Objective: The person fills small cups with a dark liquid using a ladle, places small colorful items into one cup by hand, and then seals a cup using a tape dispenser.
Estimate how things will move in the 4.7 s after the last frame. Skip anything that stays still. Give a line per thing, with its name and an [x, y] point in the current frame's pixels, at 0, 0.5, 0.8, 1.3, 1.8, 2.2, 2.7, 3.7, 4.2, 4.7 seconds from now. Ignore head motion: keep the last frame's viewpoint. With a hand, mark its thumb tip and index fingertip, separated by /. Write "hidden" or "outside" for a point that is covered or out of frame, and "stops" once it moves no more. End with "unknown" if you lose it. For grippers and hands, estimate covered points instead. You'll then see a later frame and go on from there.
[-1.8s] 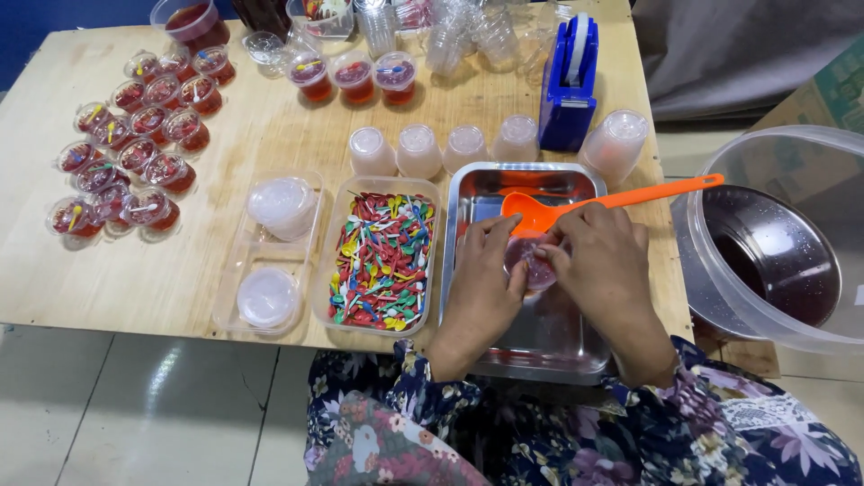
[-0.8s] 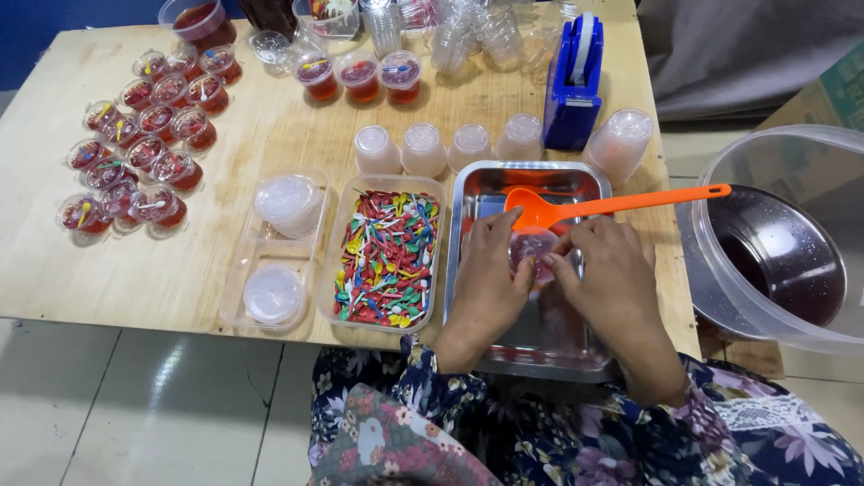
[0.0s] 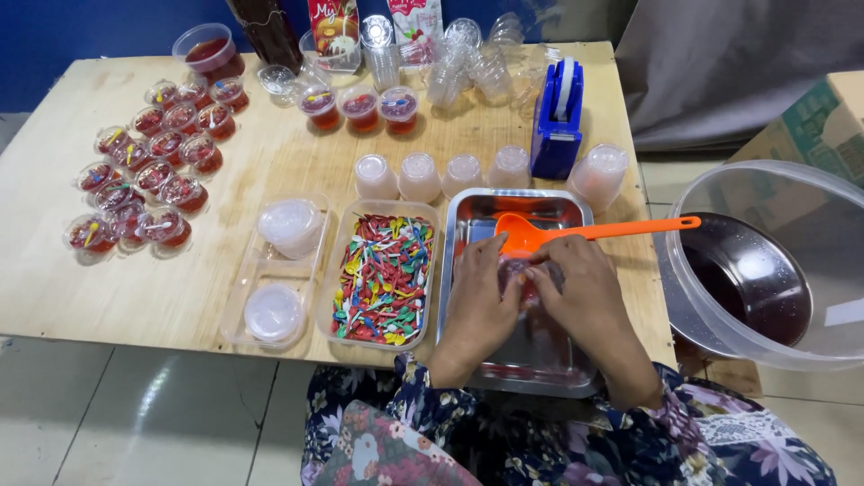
left hand: [515, 278]/[506, 234] [515, 284]/[506, 233] [525, 289]/[506, 228] [518, 276]/[498, 226] [504, 280]/[499, 227] [519, 283]/[499, 226] [502, 273]/[496, 226] [504, 278]/[504, 235] [494, 328]/[514, 278] [512, 342]/[525, 288]
right hand: [529, 271]/[533, 264] [532, 275]/[540, 276] [529, 268]/[537, 269] [527, 265]/[533, 264] [531, 268]/[539, 269] [524, 259]/[535, 259] [528, 278]/[537, 273] [549, 275]/[531, 262] [558, 299]/[529, 274] [542, 296]/[527, 262]

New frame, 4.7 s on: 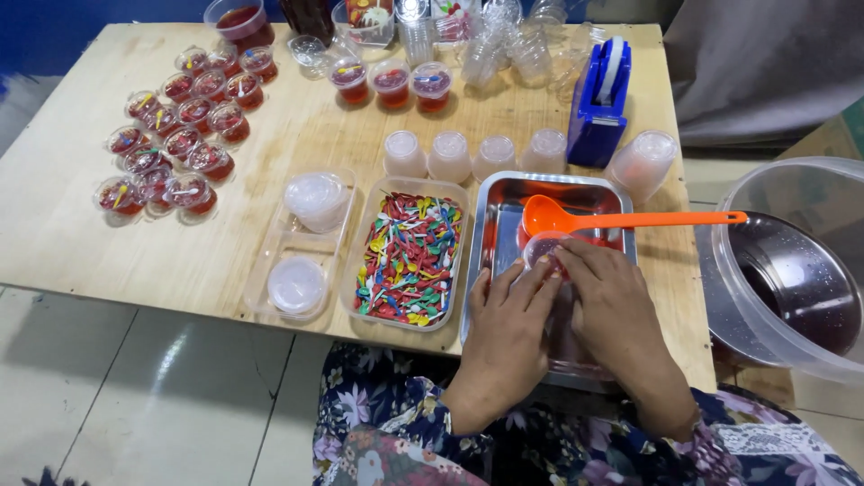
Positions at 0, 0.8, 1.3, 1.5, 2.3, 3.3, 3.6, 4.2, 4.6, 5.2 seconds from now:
tiny green plastic spoon: hidden hidden hidden hidden hidden hidden [414, 282] [536, 271] [554, 254] [552, 257]
left hand: [538, 330]/[556, 276] [398, 291]/[396, 277] [400, 284]/[397, 283] [401, 282]/[397, 287] [406, 285]/[399, 285] [403, 284]/[403, 283] [416, 289]/[415, 286] [529, 278]/[533, 271] [549, 278]/[544, 255] [544, 265]/[543, 258]
right hand: [571, 286]/[557, 250] [412, 303]/[404, 288] [413, 305]/[405, 293] [415, 304]/[407, 293] [411, 297]/[409, 284] [415, 291]/[409, 282] [425, 294]/[420, 284] [547, 279]/[545, 268] [563, 268]/[562, 256] [558, 266]/[564, 254]

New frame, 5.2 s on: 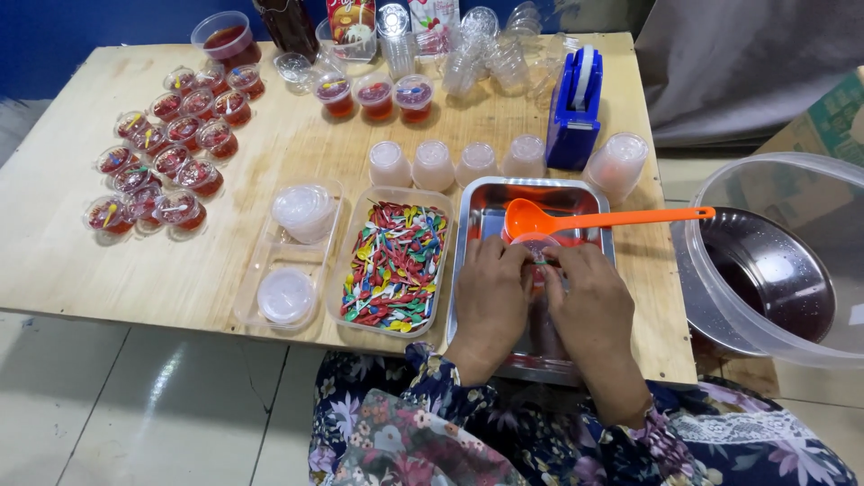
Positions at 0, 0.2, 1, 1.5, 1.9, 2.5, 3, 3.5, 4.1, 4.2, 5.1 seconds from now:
left hand: [528, 268]/[527, 262] [527, 267]/[526, 262] [526, 266]/[525, 260] [524, 264]/[526, 260] [519, 276]/[525, 269] [519, 276]/[526, 264] [501, 283]/[512, 263] [475, 264]/[489, 253] [547, 135]/[557, 117] [554, 127]/[559, 109] [564, 118]/[575, 100]
right hand: [542, 269]/[547, 257] [542, 271]/[547, 262] [543, 272]/[544, 263] [540, 271]/[541, 263] [545, 273]/[543, 266] [545, 271]/[546, 260] [549, 268]/[546, 256] [570, 244]/[569, 221] [596, 111]/[589, 108] [588, 117]/[582, 112] [581, 111]/[581, 106]

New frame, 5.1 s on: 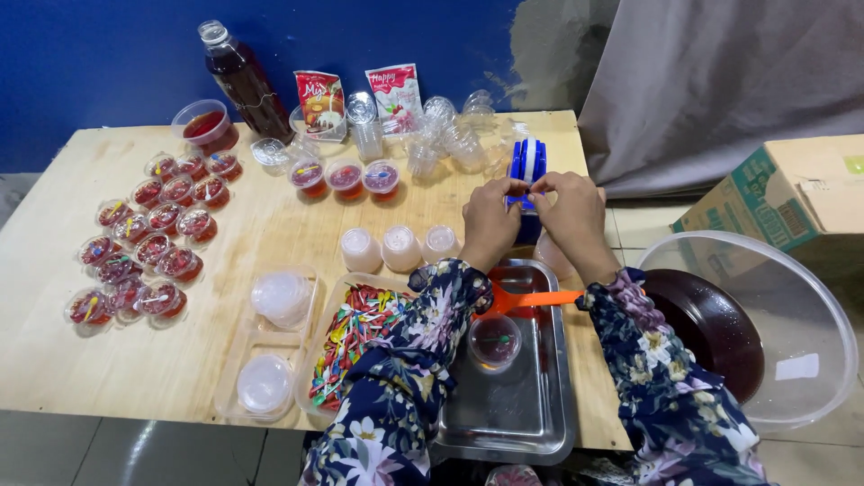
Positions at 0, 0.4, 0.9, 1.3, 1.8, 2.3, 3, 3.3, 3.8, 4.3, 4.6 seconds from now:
piece of clear tape: [528, 190] [522, 206] [527, 219] [525, 222] [529, 228] [516, 311] [503, 398] [503, 405] [502, 405] [490, 398] [502, 397]
left hand: [519, 205]/[528, 189] [519, 217]/[524, 205] [525, 229]/[528, 223] [520, 230]/[529, 226] [522, 236]/[529, 229] [505, 319]/[507, 300] [495, 397]/[509, 398] [498, 400]/[504, 410] [497, 401]/[504, 409] [478, 389]/[487, 391] [491, 397]/[497, 396]
right hand: [535, 197]/[534, 193] [530, 212]/[534, 207] [531, 224]/[536, 223] [532, 221]/[534, 227] [534, 224]/[536, 229] [524, 318]/[535, 313] [507, 405]/[515, 398] [504, 410]/[508, 407] [503, 410]/[508, 407] [523, 419]/[510, 408] [520, 410]/[515, 396]

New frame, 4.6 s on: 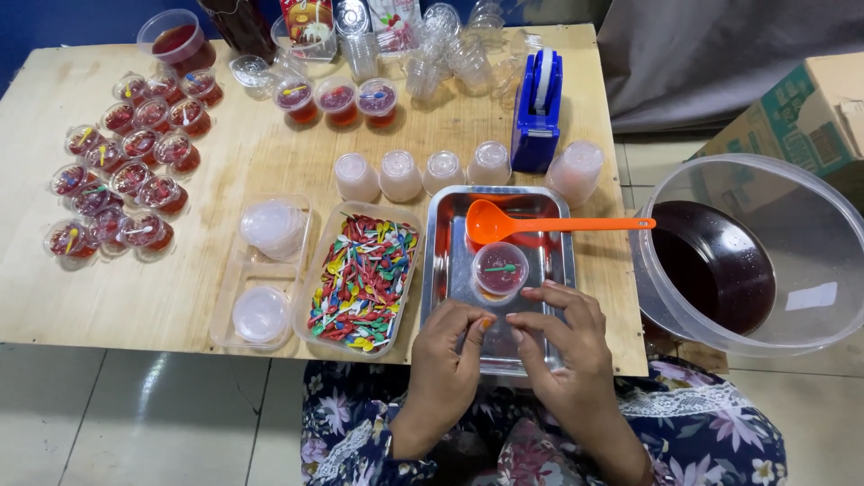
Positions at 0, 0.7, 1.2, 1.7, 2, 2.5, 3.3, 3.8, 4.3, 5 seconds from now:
piece of clear tape: [498, 319] [501, 325] [495, 318] [506, 264] [501, 260] [496, 261] [496, 263] stops
left hand: [486, 319]/[493, 318] [497, 328]/[503, 327] [489, 322]/[492, 325] [477, 318]/[473, 301] [483, 313]/[480, 286] [493, 299]/[485, 277] [490, 303]/[490, 282] [480, 287]/[487, 268] [478, 285]/[489, 261] [479, 284]/[490, 260]
right hand: [516, 332]/[511, 318] [508, 328]/[507, 323] [504, 315]/[500, 315] [509, 266]/[509, 267] [505, 259]/[502, 261] [499, 259]/[500, 260] [496, 263]/[499, 256] [520, 258]/[510, 250] [526, 303]/[496, 276] [530, 313]/[498, 286]

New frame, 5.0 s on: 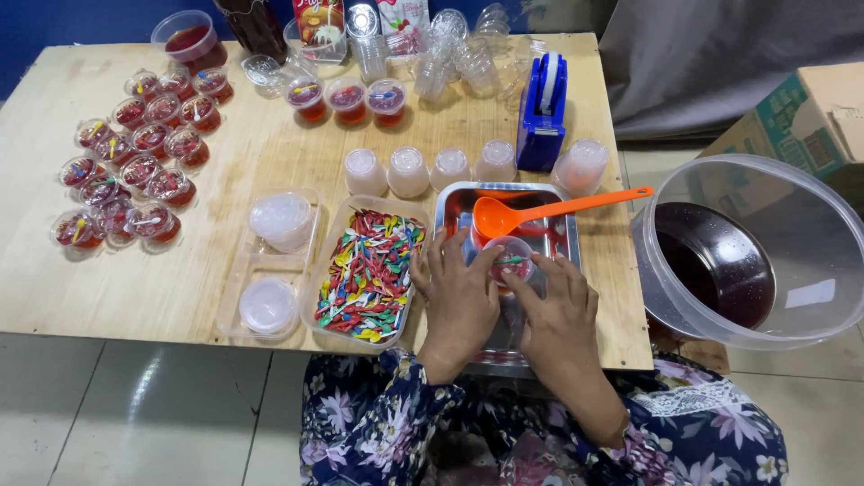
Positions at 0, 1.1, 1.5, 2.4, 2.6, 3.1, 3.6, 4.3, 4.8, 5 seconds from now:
left hand: [488, 275]/[498, 252] [488, 297]/[501, 273] [483, 286]/[496, 254] [484, 298]/[499, 270] [483, 300]/[498, 273] [480, 294]/[494, 265] [480, 291]/[497, 261] [485, 306]/[499, 273] [480, 296]/[494, 256] [485, 293]/[498, 260]
right hand: [537, 305]/[506, 278] [537, 284]/[506, 256] [539, 299]/[507, 272] [552, 293]/[509, 262] [543, 290]/[508, 262] [540, 285]/[509, 258] [542, 298]/[507, 276] [530, 284]/[500, 256] [541, 295]/[508, 266] [538, 298]/[509, 274]

